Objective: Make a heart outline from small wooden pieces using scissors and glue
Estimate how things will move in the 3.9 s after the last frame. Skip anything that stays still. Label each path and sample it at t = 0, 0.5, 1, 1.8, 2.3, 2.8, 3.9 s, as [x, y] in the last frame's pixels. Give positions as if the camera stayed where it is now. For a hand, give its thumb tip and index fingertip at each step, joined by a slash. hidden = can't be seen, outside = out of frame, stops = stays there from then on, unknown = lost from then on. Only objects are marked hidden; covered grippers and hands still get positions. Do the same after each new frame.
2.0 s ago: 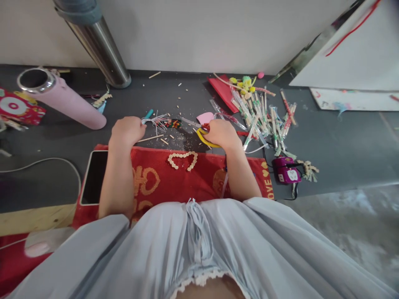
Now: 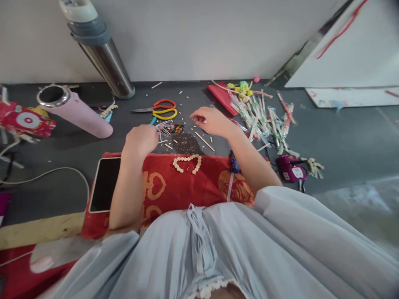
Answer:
left hand: [157, 134]/[155, 138] [204, 151]/[209, 138] [211, 178]/[225, 162] [213, 181]/[229, 170] [211, 175]/[221, 161] [203, 165]/[207, 155] [227, 197]/[253, 186]
right hand: [198, 123]/[189, 120] [230, 156]/[213, 143] [236, 173]/[219, 156] [231, 179]/[223, 158] [220, 183]/[205, 169] [228, 189]/[213, 178] [289, 168]/[246, 150]

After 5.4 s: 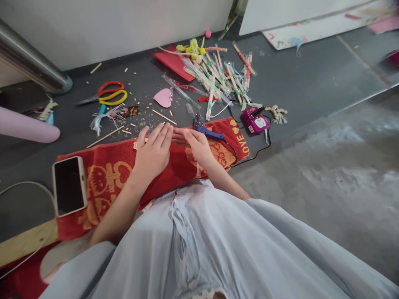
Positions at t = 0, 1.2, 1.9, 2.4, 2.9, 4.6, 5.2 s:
blue hot glue gun: [202, 129] [200, 130] [205, 130] [213, 125] [217, 117] [201, 106] [182, 96]
left hand: [168, 147]/[176, 126] [132, 109]/[135, 104] [188, 112]/[190, 114] [180, 82]/[181, 84] [181, 87]/[183, 71] [122, 144]/[125, 146] [121, 145]/[123, 144]
right hand: [183, 128]/[172, 135] [210, 137]/[206, 127] [216, 139]/[211, 128] [217, 135]/[217, 124] [214, 128]/[215, 121] [200, 116]/[201, 107] unknown

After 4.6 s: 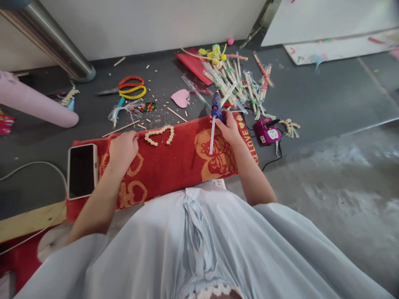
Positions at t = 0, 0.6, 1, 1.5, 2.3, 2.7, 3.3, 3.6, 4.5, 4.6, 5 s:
blue hot glue gun: [216, 109] [202, 98] [187, 87] [187, 91] [187, 94] [188, 94] [188, 95] [188, 93] [179, 105] stops
small cut wooden piece: hidden hidden hidden hidden hidden hidden [164, 105] [161, 97] [142, 99] stops
left hand: [137, 137]/[138, 139] [135, 138]/[137, 136] [134, 139]/[137, 138] [124, 126]/[128, 130] [149, 100]/[151, 103] [153, 95]/[154, 97] [162, 105]/[164, 108] [162, 99]/[162, 101] [140, 94]/[136, 96] [140, 95]/[137, 96] [142, 95]/[141, 98]

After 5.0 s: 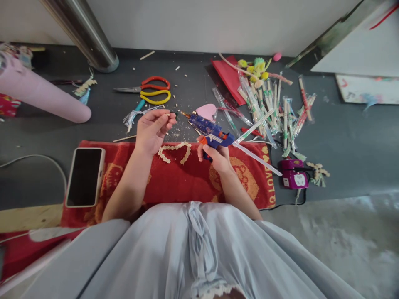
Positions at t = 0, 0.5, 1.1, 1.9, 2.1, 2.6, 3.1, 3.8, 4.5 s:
left hand: [169, 111]/[166, 113] [169, 120]/[167, 109] [173, 115]/[166, 118] [176, 119]/[167, 120] [175, 123]/[169, 122] [176, 122]/[168, 122] [175, 123]/[168, 122] stops
right hand: [204, 144]/[198, 142] [203, 145]/[199, 149] [206, 145]/[199, 144] [201, 145]/[197, 148] [201, 146]/[197, 149] [200, 146]/[197, 149] [200, 146]/[197, 150] [200, 146]/[199, 155] [200, 147]/[200, 156]

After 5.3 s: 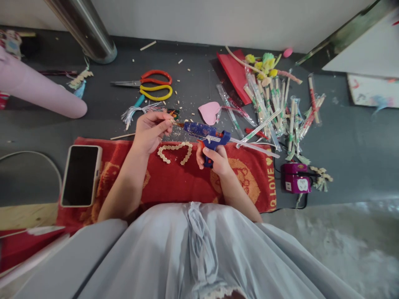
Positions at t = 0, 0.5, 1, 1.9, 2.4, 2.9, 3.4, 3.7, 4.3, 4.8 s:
blue hot glue gun: [208, 134] [221, 126] [223, 142] [213, 140] stops
small cut wooden piece: [173, 121] [167, 114] [164, 110] [167, 111] [166, 111] [164, 109] [165, 110] [164, 109] [165, 109] [168, 111]
small cut wooden piece: hidden hidden hidden hidden hidden [188, 70] [181, 71] [176, 94] [169, 110] [170, 111]
left hand: [177, 119]/[168, 119] [171, 113]/[163, 115] [166, 107]/[160, 108] [169, 109]/[163, 109] [167, 110]/[164, 110] [165, 109]/[163, 109] [165, 110]/[164, 110] [167, 110]/[163, 109] [169, 109]/[163, 108] [172, 111]/[166, 111]
right hand: [202, 148]/[201, 157] [211, 140]/[210, 136] [233, 149]/[233, 137] [197, 114]/[194, 115] [195, 107]/[194, 108] [192, 73]/[191, 73] [179, 70]/[180, 72] [170, 97]/[175, 88] [168, 111]/[171, 104] [167, 112]/[173, 102]

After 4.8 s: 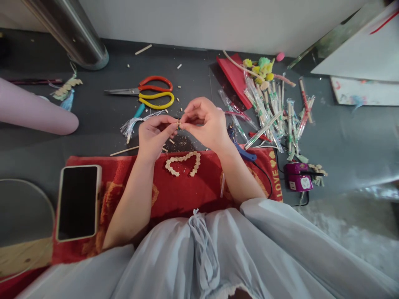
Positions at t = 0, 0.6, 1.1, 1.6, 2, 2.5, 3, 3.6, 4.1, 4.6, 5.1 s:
right hand: [177, 124]/[182, 112] [178, 124]/[182, 115] [177, 124]/[181, 114] [178, 123]/[179, 125] [178, 123]/[179, 125] [178, 124]/[178, 125] [176, 124]/[178, 126] [178, 124]/[178, 125] [178, 124]/[181, 121] [178, 125]/[181, 122] [183, 122]/[182, 118]

